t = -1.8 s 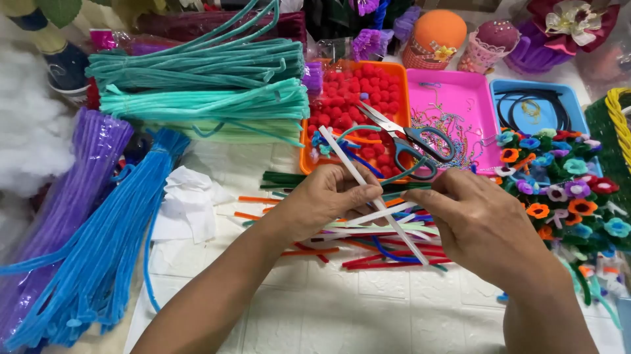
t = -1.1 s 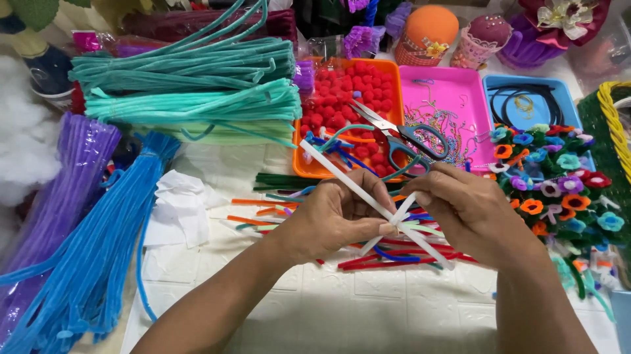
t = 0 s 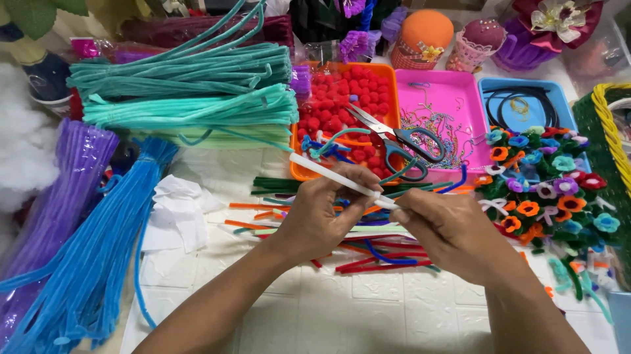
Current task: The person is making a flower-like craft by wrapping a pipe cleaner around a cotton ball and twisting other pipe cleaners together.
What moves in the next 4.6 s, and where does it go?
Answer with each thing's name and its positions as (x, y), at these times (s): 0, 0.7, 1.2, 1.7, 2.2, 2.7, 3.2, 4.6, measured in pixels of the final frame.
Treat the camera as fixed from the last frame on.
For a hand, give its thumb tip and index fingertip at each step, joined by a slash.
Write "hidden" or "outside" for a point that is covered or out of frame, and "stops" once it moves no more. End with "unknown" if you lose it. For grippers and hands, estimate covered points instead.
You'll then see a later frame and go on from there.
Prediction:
white plastic stick: (361, 190) (359, 195) (331, 183) (349, 195) (346, 182) (354, 195) (334, 174) (335, 186)
white pipe cleaner: (384, 202) (385, 202) (364, 190) (380, 213) (373, 191) (378, 207) (368, 182) (374, 183)
left hand: (372, 198)/(378, 186) (372, 208)/(371, 191) (358, 184)/(357, 177) (370, 209)/(366, 206) (361, 191)/(350, 181) (363, 207)/(367, 201) (355, 182)/(343, 174) (360, 188)/(348, 183)
right hand: (398, 214)/(412, 225) (402, 186)/(392, 198) (368, 223)/(366, 234) (406, 220)/(420, 229) (377, 202)/(376, 227) (395, 222)/(413, 234) (374, 204)/(369, 225) (379, 197)/(367, 218)

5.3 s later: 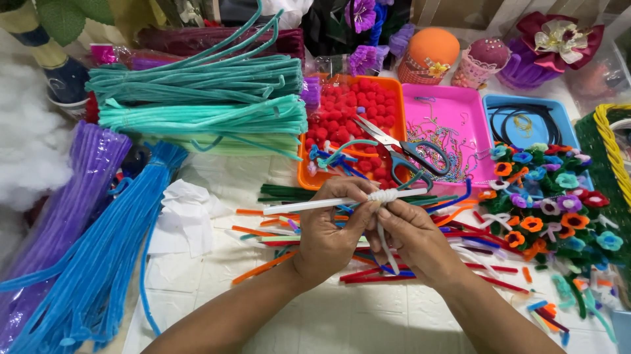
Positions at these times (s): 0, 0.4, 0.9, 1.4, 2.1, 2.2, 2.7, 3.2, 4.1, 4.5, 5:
white plastic stick: (345, 201) (362, 234) (361, 191) (412, 210) (386, 190) (396, 195) (438, 308) (381, 261) (318, 210) stops
white pipe cleaner: (383, 198) (410, 255) (363, 227) (404, 210) (381, 193) (377, 201) (400, 290) (381, 282) (390, 235) (392, 234) (336, 206)
left hand: (373, 203)/(363, 198) (380, 211)/(400, 201) (370, 195)/(363, 153) (380, 209)/(397, 203) (356, 205)/(365, 201) (354, 207)/(358, 209) (385, 283)/(382, 274) (370, 280)/(365, 276) (371, 228)/(366, 220) (386, 246)/(380, 254) (340, 212)/(347, 218)
right hand: (379, 215)/(367, 221) (393, 223)/(374, 219) (383, 226)/(382, 240) (411, 215)/(400, 219) (420, 195)/(405, 198) (462, 180)/(448, 187) (410, 285)/(395, 279) (385, 285)/(397, 285) (387, 219)/(385, 216) (384, 222)/(382, 217) (397, 202)/(375, 200)

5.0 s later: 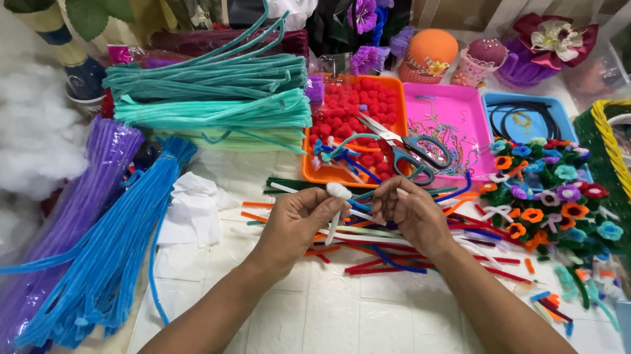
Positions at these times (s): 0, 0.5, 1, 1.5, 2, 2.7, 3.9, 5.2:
white pipe cleaner: (338, 195) (344, 211) (337, 211) (338, 211) (322, 199) (323, 201) (343, 221) (387, 191)
left hand: (342, 200)/(349, 207) (345, 218)/(353, 228) (338, 218)/(346, 224) (339, 217)/(347, 227) (321, 206)/(330, 213) (323, 203)/(334, 211) (343, 231)/(348, 226) (386, 197)/(392, 181)
right hand: (398, 194)/(377, 193) (397, 197)/(370, 193) (398, 188)/(369, 190) (402, 185)/(371, 190) (402, 185)/(370, 192) (391, 194)/(362, 197) (350, 246)/(348, 265) (401, 188)/(404, 208)

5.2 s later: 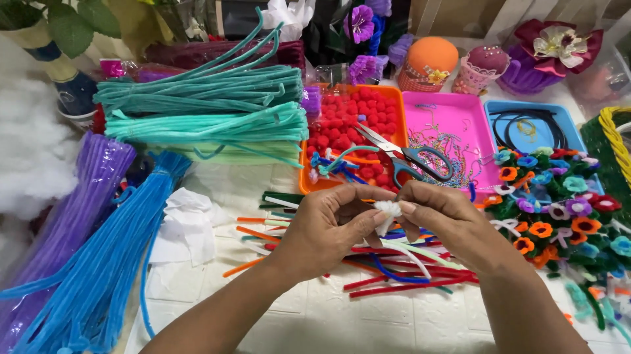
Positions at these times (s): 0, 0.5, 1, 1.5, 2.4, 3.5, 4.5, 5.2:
white pipe cleaner: (386, 209) (353, 169) (349, 167) (343, 176) (362, 182) (369, 190) (375, 195) (381, 229)
left hand: (385, 216)/(392, 198) (347, 172)/(344, 170) (341, 173)/(358, 150) (340, 185)/(355, 156) (352, 179)/(361, 166) (368, 196)/(367, 180) (373, 206)/(372, 193) (380, 219)/(390, 211)
right hand: (401, 205)/(405, 226) (373, 223)/(356, 216) (375, 220)/(369, 210) (384, 210)/(373, 195) (402, 222)/(385, 224) (381, 207)/(388, 217) (383, 205)/(385, 212) (400, 206)/(401, 214)

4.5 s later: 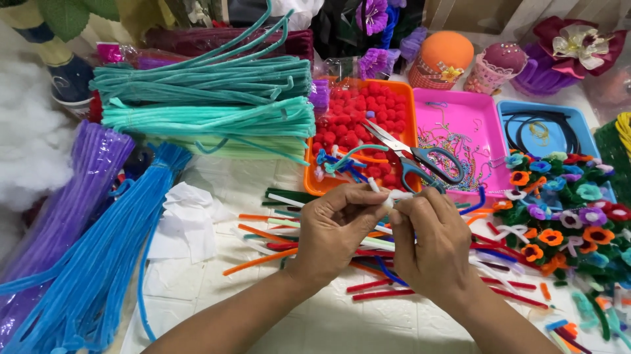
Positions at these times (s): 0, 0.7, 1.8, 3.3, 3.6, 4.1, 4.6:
white pipe cleaner: (388, 199) (393, 234) (388, 212) (379, 200) (384, 191) (374, 197) (385, 203)
left hand: (386, 210)/(385, 197) (393, 225)/(403, 216) (385, 214)/(386, 205) (377, 201)/(374, 184) (389, 215)/(381, 174) (376, 200)/(382, 198) (380, 204)/(389, 187)
right hand: (397, 210)/(398, 217) (414, 211)/(415, 220) (414, 206)/(414, 221) (381, 212)/(373, 219) (393, 201)/(382, 216) (410, 195)/(394, 197) (402, 202)/(397, 208)

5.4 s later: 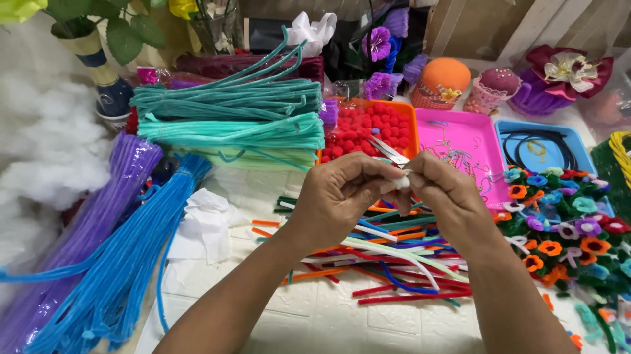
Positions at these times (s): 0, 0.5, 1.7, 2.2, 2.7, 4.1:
white pipe cleaner: (400, 182) (399, 183) (386, 179) (389, 170) stops
left hand: (391, 185)/(403, 174) (383, 177)/(398, 169) (384, 186)/(390, 158) (378, 172)/(382, 164) (381, 178)/(383, 163) (383, 181)/(386, 163)
right hand: (412, 177)/(401, 192) (411, 181)/(403, 185) (399, 185)/(389, 198) (399, 176)/(391, 183) (395, 174)/(392, 176) (393, 176)/(390, 174)

